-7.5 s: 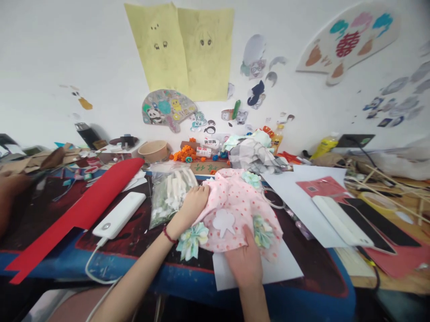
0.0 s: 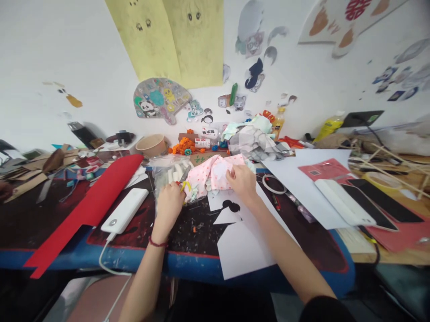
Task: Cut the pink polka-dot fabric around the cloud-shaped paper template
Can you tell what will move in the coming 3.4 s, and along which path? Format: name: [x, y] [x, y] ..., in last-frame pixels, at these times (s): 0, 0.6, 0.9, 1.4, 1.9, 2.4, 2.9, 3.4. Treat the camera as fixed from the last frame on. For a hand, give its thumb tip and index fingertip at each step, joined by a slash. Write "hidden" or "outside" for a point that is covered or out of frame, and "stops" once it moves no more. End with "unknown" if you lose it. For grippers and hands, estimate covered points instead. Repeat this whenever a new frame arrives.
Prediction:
white cloud-shaped paper template: [221, 170] [228, 163] [232, 164] [226, 164] [229, 161] stops
yellow and red scissors: [183, 185] [167, 190] [191, 202] [168, 201] [213, 214] [222, 211] [231, 209] [215, 207]
left hand: [185, 189]/[179, 184] [176, 189]/[169, 190] [199, 206]/[189, 197] [180, 196]/[168, 199] [225, 208]/[215, 215] [229, 201]/[232, 216] [238, 200]/[243, 217] [229, 202]/[228, 207]
right hand: [226, 173]/[227, 169] [231, 166]/[229, 166] [240, 160]/[237, 161] [234, 163]/[231, 164] [237, 157]/[235, 158] [239, 154]/[236, 156] [247, 152]/[236, 152] [238, 154]/[231, 157]

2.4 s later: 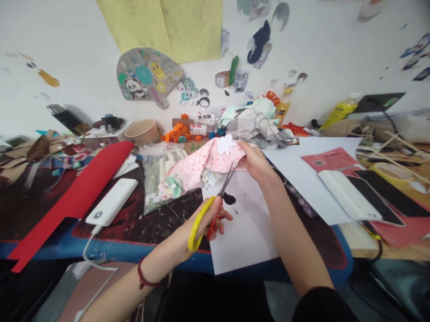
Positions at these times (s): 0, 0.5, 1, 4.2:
pink polka-dot fabric: [205, 162] [206, 163] [207, 160] [220, 180]
white cloud-shaped paper template: [226, 145] [227, 146] [224, 146] [226, 192]
yellow and red scissors: [215, 204] [225, 202] [207, 200] [224, 262]
left hand: [220, 195]/[225, 210] [232, 194]/[237, 211] [220, 197]/[220, 201] [221, 247]/[228, 265]
right hand: [236, 141]/[232, 144] [245, 139]/[232, 140] [235, 142]/[227, 145] [221, 201]/[235, 191]

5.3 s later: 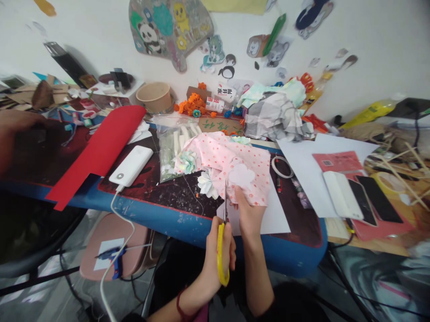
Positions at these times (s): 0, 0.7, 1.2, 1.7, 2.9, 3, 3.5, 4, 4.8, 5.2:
left hand: [233, 220]/[229, 234] [231, 223]/[229, 233] [233, 228]/[227, 228] [230, 226]/[227, 227] [225, 209]/[223, 231] [228, 211]/[223, 230] [230, 218]/[225, 230] [229, 222]/[227, 227] [230, 218]/[227, 229] [230, 218]/[226, 230]
right hand: [238, 185]/[249, 177] [238, 186]/[252, 177] [242, 185]/[254, 175] [240, 186]/[250, 176] [239, 191]/[253, 180] [239, 191]/[254, 180] [240, 192]/[256, 181] [243, 190]/[257, 179] [241, 190]/[243, 191] [241, 191]/[243, 191]

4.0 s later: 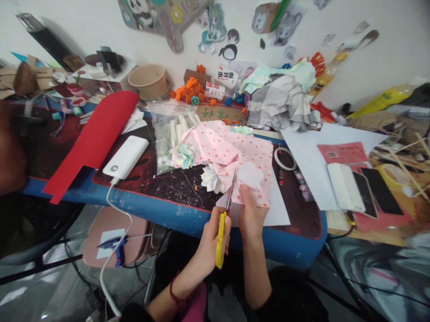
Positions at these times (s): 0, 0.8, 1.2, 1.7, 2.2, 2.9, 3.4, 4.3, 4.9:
right hand: [244, 184]/[259, 172] [242, 184]/[244, 184] [242, 185]/[244, 184] [242, 186]/[244, 186] [241, 182]/[245, 175] [239, 183]/[246, 172] [239, 185]/[244, 174] [239, 188]/[246, 175] [241, 188]/[246, 176]

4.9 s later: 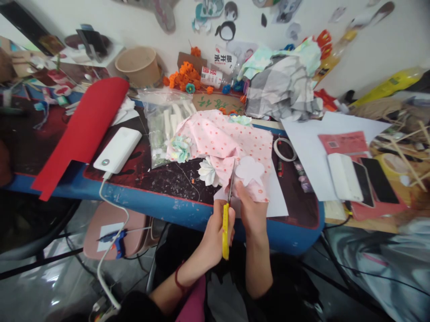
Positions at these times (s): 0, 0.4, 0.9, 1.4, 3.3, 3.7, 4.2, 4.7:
white cloud-shaped paper template: [250, 170] [251, 169] [252, 170] [250, 174] [254, 184] [254, 185] [258, 184] hidden
yellow and red scissors: [227, 207] [228, 207] [229, 207] [230, 200] [231, 205] [231, 205] [233, 202] [218, 205]
left hand: [232, 208]/[230, 215] [232, 208]/[230, 215] [235, 208]/[234, 215] [235, 200]/[233, 207] [237, 203]/[233, 210] [240, 200]/[235, 211] [244, 218]/[232, 205] [223, 228]/[212, 212]
right hand: [239, 181]/[244, 168] [242, 180]/[248, 167] [245, 181]/[248, 168] [242, 184]/[245, 175] [241, 197]/[246, 185] [242, 197]/[245, 187] [246, 196]/[247, 187] unknown

